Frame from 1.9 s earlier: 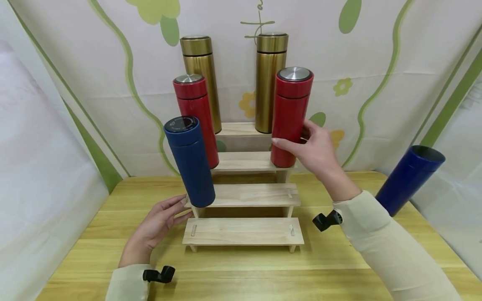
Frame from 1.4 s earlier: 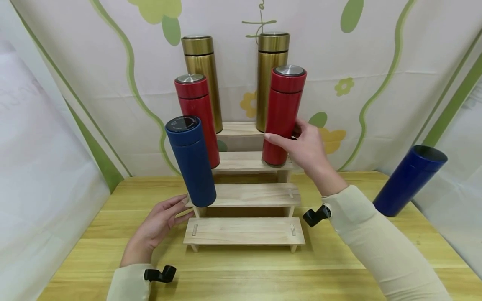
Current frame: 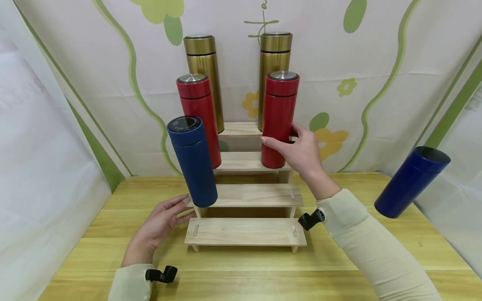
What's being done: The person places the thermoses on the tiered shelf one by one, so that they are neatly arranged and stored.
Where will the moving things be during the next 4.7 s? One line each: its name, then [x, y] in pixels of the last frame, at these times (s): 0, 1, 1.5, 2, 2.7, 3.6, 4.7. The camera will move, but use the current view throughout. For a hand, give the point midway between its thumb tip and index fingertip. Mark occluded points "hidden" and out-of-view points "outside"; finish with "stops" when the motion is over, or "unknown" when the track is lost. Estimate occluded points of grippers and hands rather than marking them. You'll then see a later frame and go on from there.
right hand: [271, 130] [273, 135] [274, 135] [298, 142] [330, 168] [432, 161] [422, 177]

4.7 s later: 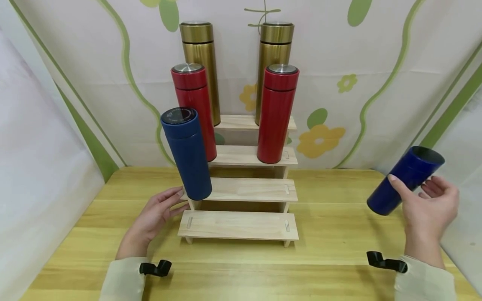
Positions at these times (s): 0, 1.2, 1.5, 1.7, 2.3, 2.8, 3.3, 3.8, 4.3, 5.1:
glossy royal blue thermos: [404, 180] [405, 181] [405, 180] [405, 180] [405, 181] [409, 175] [410, 164] [400, 154] [373, 153] [341, 158]
right hand: [416, 178] [397, 189] [396, 189] [395, 190] [394, 191] [393, 186] [388, 177] [378, 171] [352, 171] [325, 176]

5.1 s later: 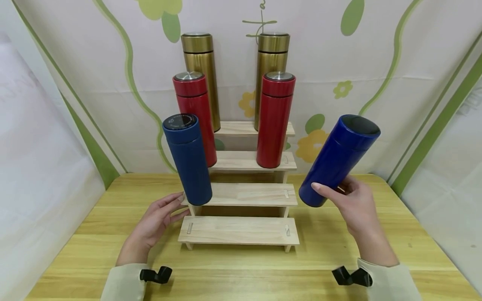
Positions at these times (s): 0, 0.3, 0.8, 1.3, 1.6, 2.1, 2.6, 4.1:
glossy royal blue thermos: [337, 160] [328, 161] [309, 159] [290, 157] [283, 159] [280, 160] stops
right hand: [323, 179] [313, 181] [296, 177] [279, 175] [273, 177] stops

